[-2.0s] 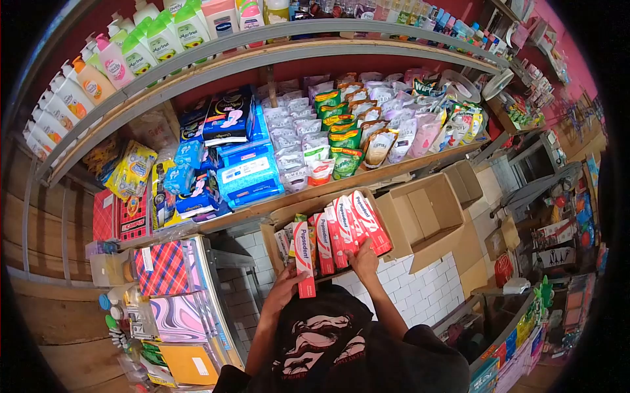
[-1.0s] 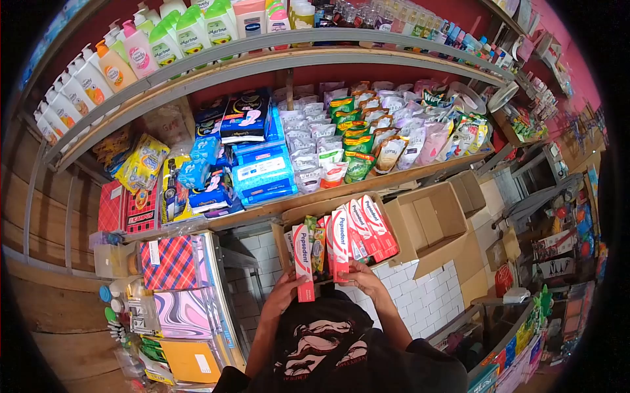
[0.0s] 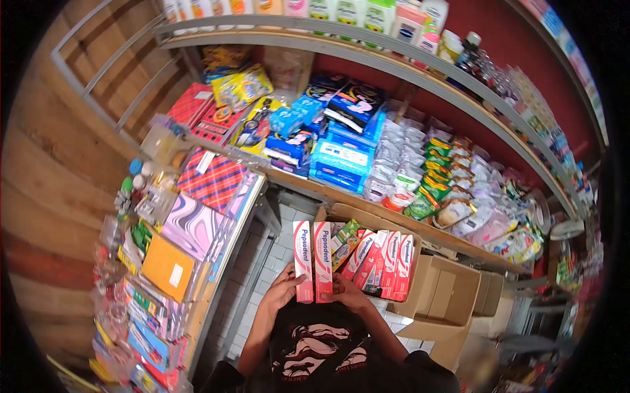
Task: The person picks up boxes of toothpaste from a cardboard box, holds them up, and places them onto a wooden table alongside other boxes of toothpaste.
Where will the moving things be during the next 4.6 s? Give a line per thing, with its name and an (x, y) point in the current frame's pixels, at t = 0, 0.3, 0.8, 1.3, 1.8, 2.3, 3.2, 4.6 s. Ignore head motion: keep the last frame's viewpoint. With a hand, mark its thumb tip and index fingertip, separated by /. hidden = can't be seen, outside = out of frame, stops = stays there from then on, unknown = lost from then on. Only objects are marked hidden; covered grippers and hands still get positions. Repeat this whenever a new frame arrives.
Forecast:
red and white Pepsodent toothpaste box: (303, 260) (293, 281) (258, 327) (241, 384) outside outside outside outside
red and white Pepsodent toothpaste box: (323, 260) (312, 279) (264, 328) (232, 392) outside outside outside outside
left hand: (304, 278)/(303, 262) (299, 297)/(295, 282) (270, 339)/(263, 328) (255, 392)/(245, 383) outside outside outside outside
right hand: (323, 296)/(323, 277) (324, 308)/(319, 289) (297, 339)/(288, 324) (274, 384)/(262, 375) outside outside outside outside

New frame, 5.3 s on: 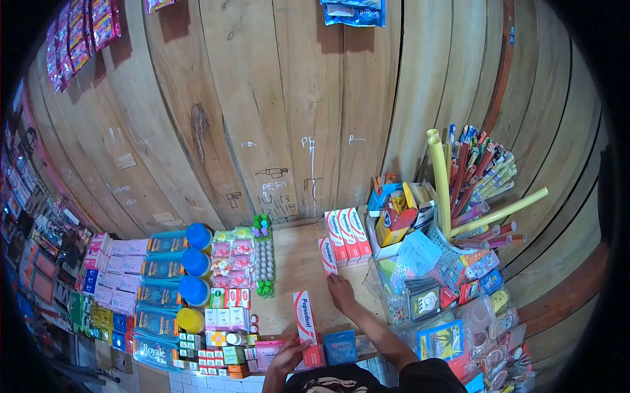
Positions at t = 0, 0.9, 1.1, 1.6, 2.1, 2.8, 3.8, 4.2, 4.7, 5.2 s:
red and white Pepsodent toothpaste box: (307, 327) (304, 331) (305, 331) (316, 310) (330, 279) (328, 259) (324, 234) stops
red and white Pepsodent toothpaste box: (328, 258) (323, 237) (324, 238) (323, 238) (323, 238) (323, 238) hidden hidden hidden hidden
left hand: (309, 342)/(312, 331) (306, 346)/(307, 334) (307, 345)/(309, 334) (317, 319)/(321, 313) (332, 288)/(334, 283) (329, 286)/(325, 278) (326, 272)/(325, 266) (323, 276)/(327, 274) (321, 283)/(327, 279) (326, 286)/(331, 282)
right hand: (336, 289)/(331, 278) (323, 262)/(324, 254) (324, 263)/(324, 254) (328, 301)/(326, 290) (334, 315)/(337, 285) (339, 291)/(334, 270) (331, 260)/(328, 242) (333, 259)/(328, 242) (332, 258)/(329, 245) (327, 262)/(330, 248)

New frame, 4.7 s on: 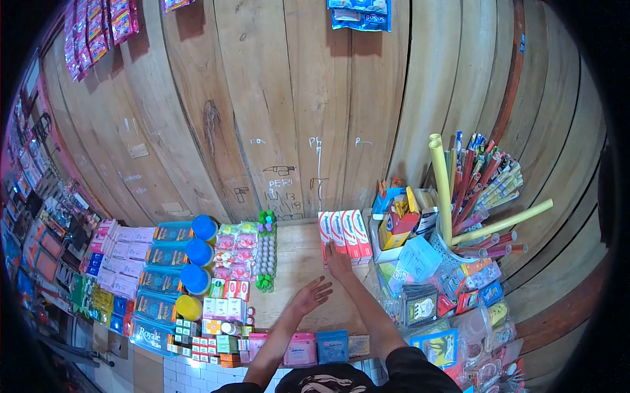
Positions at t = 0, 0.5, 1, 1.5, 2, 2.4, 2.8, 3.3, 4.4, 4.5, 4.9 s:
left hand: (319, 280)/(325, 277) (323, 283)/(329, 281) (325, 298)/(335, 295) (337, 378)/(340, 384) outside outside/(305, 390) outside outside outside outside unknown
right hand: (332, 257)/(330, 244) (327, 261)/(331, 248) (335, 282)/(337, 270) (338, 366)/(338, 370) outside outside outside unknown

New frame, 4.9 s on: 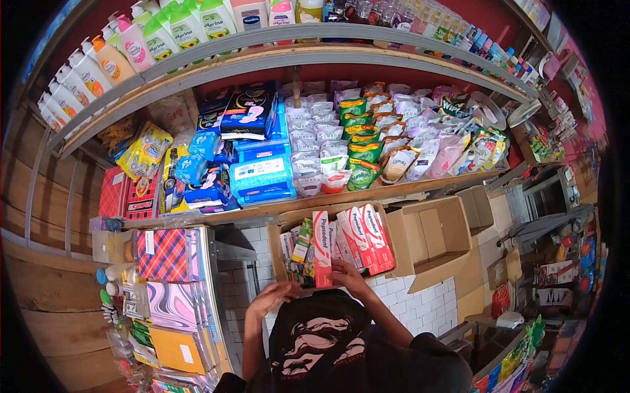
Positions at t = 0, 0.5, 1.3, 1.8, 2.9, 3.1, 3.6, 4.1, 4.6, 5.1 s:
red and white Pepsodent toothpaste box: (322, 249) (303, 256) (294, 262) (289, 269) (296, 271) (291, 283) (277, 337) outside outside outside
red and white Pepsodent toothpaste box: hidden hidden (327, 248) (333, 248) (320, 258) (312, 267) (286, 315) (287, 385) outside outside
left hand: (287, 287)/(296, 285) (300, 269)/(303, 259) (292, 276)/(294, 265) (287, 283)/(290, 272) (301, 285)/(297, 273) (299, 295)/(293, 283) (290, 345)/(279, 336) outside outside outside
right hand: (330, 275)/(327, 263) (318, 275)/(315, 268) (316, 261)/(338, 249) (327, 255)/(346, 251) (327, 269)/(325, 255) (320, 279)/(315, 263) (298, 325)/(287, 311) (299, 390)/(285, 383) outside outside

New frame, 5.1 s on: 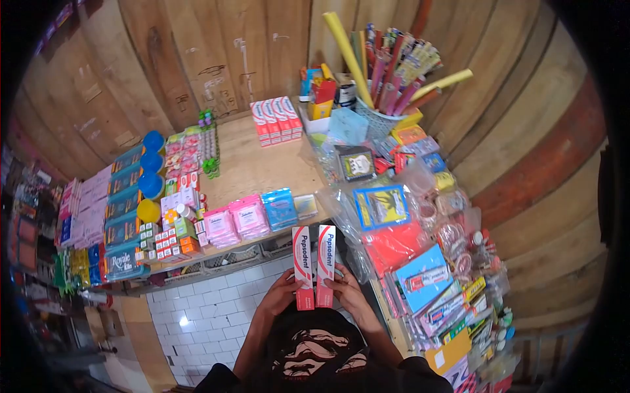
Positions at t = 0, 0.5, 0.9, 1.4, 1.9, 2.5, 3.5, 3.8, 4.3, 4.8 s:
red and white Pepsodent toothpaste box: (302, 267) (261, 217) (237, 180) (231, 178) (234, 172) (237, 170) (237, 178) (238, 182) (235, 171) (244, 148)
red and white Pepsodent toothpaste box: (326, 265) (266, 186) (240, 141) (245, 141) (248, 138) (248, 136) (244, 114) (243, 111) (240, 106) (240, 106)
left hand: (300, 282)/(302, 269) (261, 232)/(264, 221) (237, 192)/(242, 186) (231, 190)/(234, 184) (236, 183)/(241, 177) (239, 182)/(245, 178) (238, 191)/(242, 185) (239, 197)/(240, 189) (236, 182)/(241, 178) (247, 161)/(252, 161)
right hand: (327, 283)/(329, 266) (284, 218)/(285, 205) (258, 169)/(257, 164) (256, 163)/(257, 155) (261, 164)/(263, 157) (272, 178)/(261, 163) (250, 144)/(250, 136) (250, 141)/(249, 132) (252, 148)/(246, 141) (250, 167)/(250, 144)

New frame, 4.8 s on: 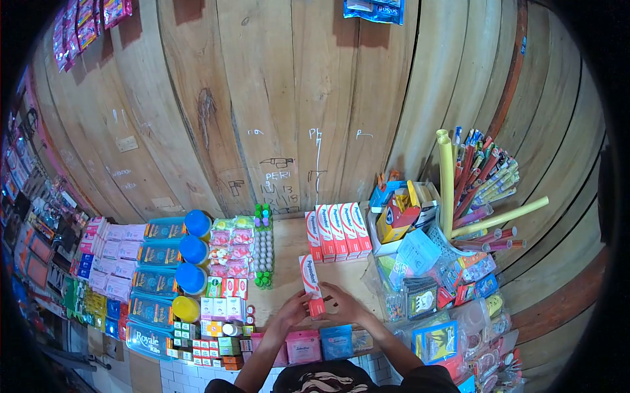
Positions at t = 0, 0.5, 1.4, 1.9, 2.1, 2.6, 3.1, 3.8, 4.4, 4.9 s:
red and white Pepsodent toothpaste box: (311, 284) (318, 269) (314, 233) (313, 229) (313, 229) (313, 231) (313, 231) (313, 231) (313, 231) hidden
left hand: (311, 294)/(315, 289) (317, 278)/(317, 271) (315, 272)/(309, 263) (315, 270)/(312, 261) (313, 271)/(313, 265) (310, 300)/(321, 298) (322, 370)/(329, 370) outside (302, 386)/(300, 381) outside
right hand: (319, 315)/(321, 285) (321, 302)/(321, 277) (319, 261)/(318, 241) (319, 254)/(317, 237) (321, 251)/(317, 236) (323, 289)/(322, 281) (324, 358)/(327, 359) (330, 388)/outside outside outside

